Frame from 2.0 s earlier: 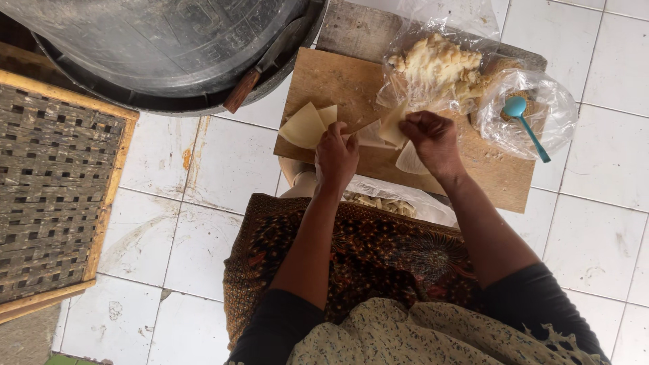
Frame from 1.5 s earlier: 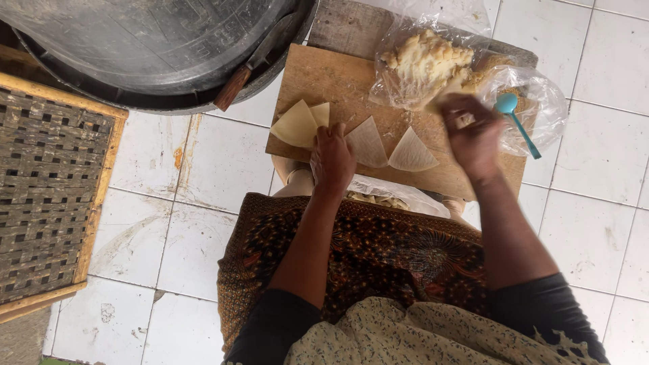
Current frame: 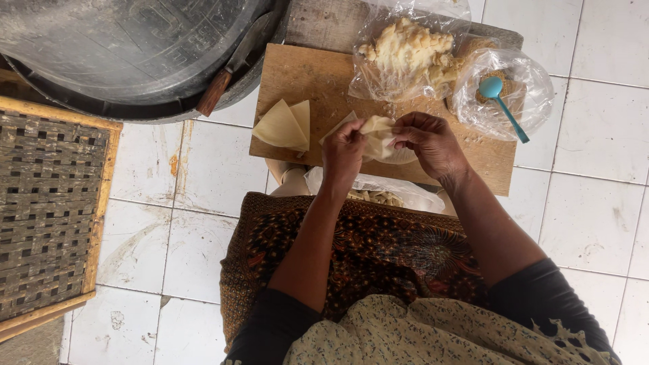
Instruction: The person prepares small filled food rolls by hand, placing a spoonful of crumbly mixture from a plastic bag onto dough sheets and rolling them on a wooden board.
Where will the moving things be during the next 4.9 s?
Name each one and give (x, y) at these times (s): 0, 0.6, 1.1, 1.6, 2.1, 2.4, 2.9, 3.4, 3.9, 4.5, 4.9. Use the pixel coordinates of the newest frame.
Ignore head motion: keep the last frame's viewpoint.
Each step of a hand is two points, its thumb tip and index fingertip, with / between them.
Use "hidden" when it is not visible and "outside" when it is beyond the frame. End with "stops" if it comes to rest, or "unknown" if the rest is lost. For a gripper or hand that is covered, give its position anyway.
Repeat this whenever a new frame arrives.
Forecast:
triangular dough sheet: (381, 136) (439, 160) (451, 168) stops
triangular dough sheet: hidden hidden (404, 148) (456, 121) (428, 135) (437, 131) stops
triangular dough sheet: hidden hidden hidden hidden hidden (383, 134) (378, 120) (326, 94) (340, 99) stops
triangular dough sheet: hidden hidden hidden (379, 145) (383, 146) (376, 153) (348, 121) (280, 115) (400, 140) (488, 168) (499, 173)
left hand: (365, 130)/(368, 121) (363, 128)/(361, 122) (394, 145)/(391, 141) (375, 135)/(373, 136) (382, 133)/(380, 135) (378, 134)/(382, 134) (346, 127)/(354, 125) (274, 119)/(286, 112) (385, 138)/(392, 141) (415, 151)/(413, 149) (420, 177)/(418, 173)
right hand: (398, 131)/(396, 127) (441, 174)/(439, 171) (393, 162)/(401, 152) (439, 123)/(442, 117) (442, 126)/(434, 119) (377, 154)/(388, 141) (393, 125)/(389, 123) (343, 112)/(335, 100) (413, 140)/(423, 115) (493, 172)/(506, 145) (505, 133)/(520, 121)

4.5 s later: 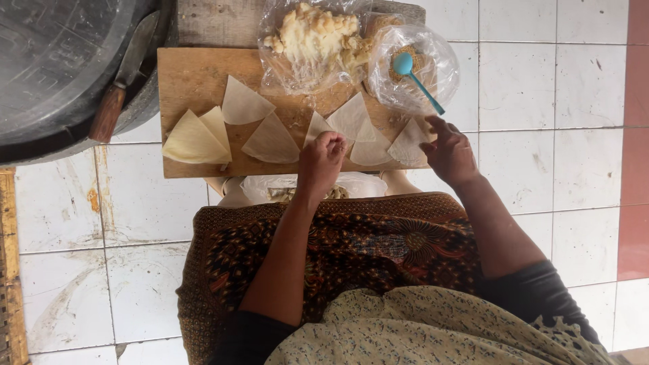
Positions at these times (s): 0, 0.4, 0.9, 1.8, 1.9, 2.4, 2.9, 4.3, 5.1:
teal plastic spoon: (417, 81) (418, 82) (419, 75) (420, 72) (415, 77) (428, 82) (377, 119) (339, 153) (415, 69)
left hand: (345, 140)/(344, 138) (357, 164)/(355, 160) (371, 166)/(372, 152) (339, 166)/(332, 158) (340, 166)/(331, 162) (337, 162)/(326, 156) (329, 160)/(317, 147) (310, 151)/(300, 146) (319, 150)/(308, 144)
right hand: (423, 145)/(429, 117) (424, 107)/(435, 93) (438, 88)/(439, 88) (441, 85)/(436, 84) (430, 87)/(424, 84) (453, 96)/(447, 90) (407, 127)/(402, 122) (375, 160)/(365, 151) (437, 78)/(429, 72)

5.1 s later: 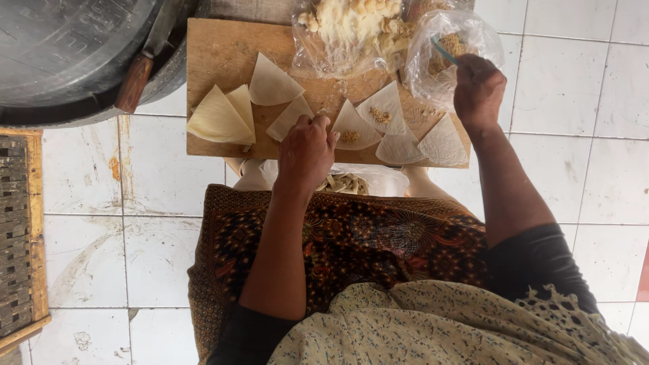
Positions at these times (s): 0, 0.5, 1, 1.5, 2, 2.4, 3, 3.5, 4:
teal plastic spoon: (447, 55) (462, 68) (397, 119) (377, 128) (359, 124) (309, 131) (324, 125) (307, 86) (393, 37)
left hand: (338, 134)/(326, 127) (336, 131)/(325, 125) (321, 123)/(308, 111) (318, 123)/(305, 112) (275, 110)/(260, 101) (260, 107)/(247, 101) stops
right hand: (468, 67)/(460, 60) (492, 83)/(483, 78) (434, 123)/(425, 120) (409, 130)/(403, 124) (391, 125)/(383, 118) (339, 136)/(333, 129) (355, 127)/(348, 122) (339, 91)/(333, 85) (440, 64)/(425, 57)

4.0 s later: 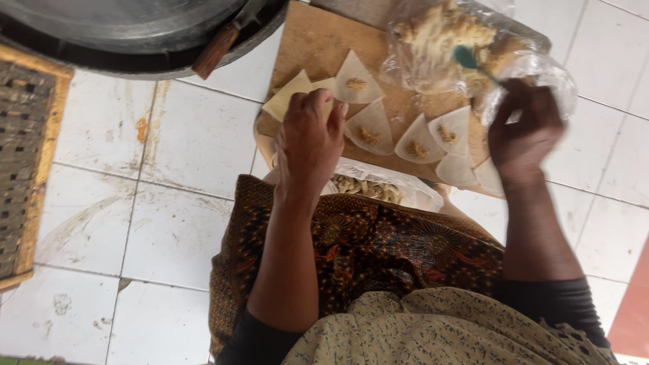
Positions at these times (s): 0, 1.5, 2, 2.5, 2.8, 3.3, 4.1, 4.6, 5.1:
teal plastic spoon: (479, 68) (419, 99) (377, 88) (387, 89) (465, 144) (464, 178) (477, 170) (509, 91) (523, 112)
left hand: (343, 104)/(327, 98) (349, 103)/(332, 96) (349, 105)/(331, 97) (353, 107)/(335, 98) (369, 111)/(353, 100) (381, 119)/(367, 107) (385, 122)/(370, 109) stops
right hand: (518, 103)/(506, 93) (452, 116)/(444, 108) (407, 101)/(400, 94) (416, 103)/(408, 96) (501, 160)/(491, 153) (492, 192)/(488, 183) (510, 183)/(504, 176) (540, 103)/(527, 102) (551, 134)/(544, 128)

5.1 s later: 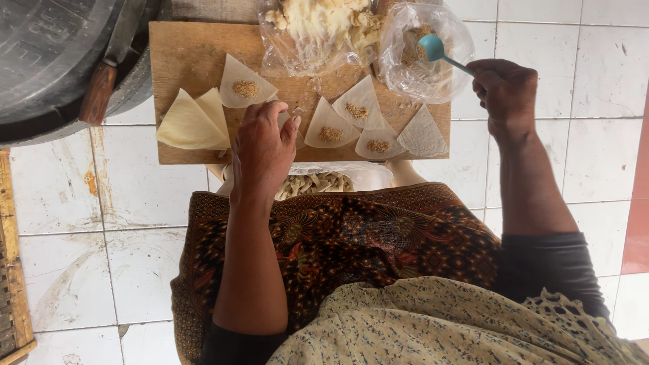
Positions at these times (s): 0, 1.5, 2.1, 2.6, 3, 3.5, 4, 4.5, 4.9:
teal plastic spoon: (446, 58) (443, 111) (434, 139) (427, 59) (440, 53) stops
left hand: (297, 118)/(282, 107) (305, 124)/(290, 110) (306, 123)/(292, 108) (298, 123)/(282, 109) (273, 121)/(256, 106) (270, 121)/(250, 104) (268, 129)/(261, 123) (271, 124)/(244, 98) (264, 119)/(241, 100)
right hand: (480, 72)/(472, 67) (481, 120)/(475, 114) (467, 151)/(462, 146) (458, 71)/(451, 64) (363, 51)/(328, 27) (388, 50)/(362, 49) (327, 96)/(294, 85) (280, 74)/(246, 55) (277, 67)/(240, 56)

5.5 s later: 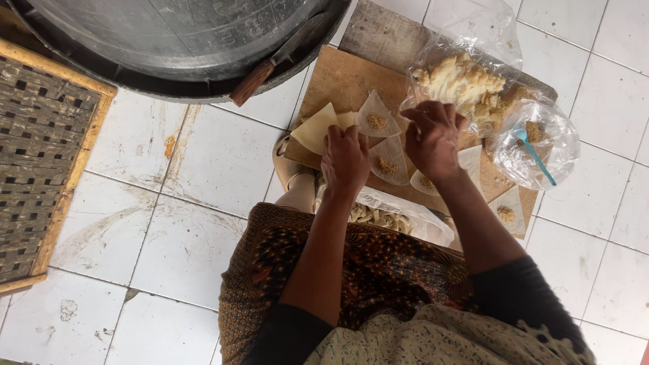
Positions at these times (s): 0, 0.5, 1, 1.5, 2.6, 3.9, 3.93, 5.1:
wooden board: (420, 140) (420, 140) (432, 137) (432, 148) (421, 154) (429, 162) stops
left hand: (365, 137)/(355, 133) (305, 121)/(276, 129) (293, 119)/(281, 121) (278, 124)/(287, 133) (276, 111)/(272, 133) (373, 179)/(362, 175) (371, 178)/(362, 174) (361, 182)/(360, 180)
right hand: (414, 122)/(403, 114) (575, 192)/(578, 184) (558, 183)/(519, 179) (555, 180)/(515, 174) (550, 177)/(502, 178) (410, 201)/(412, 190) (409, 200)/(413, 189) (445, 131)/(431, 123)

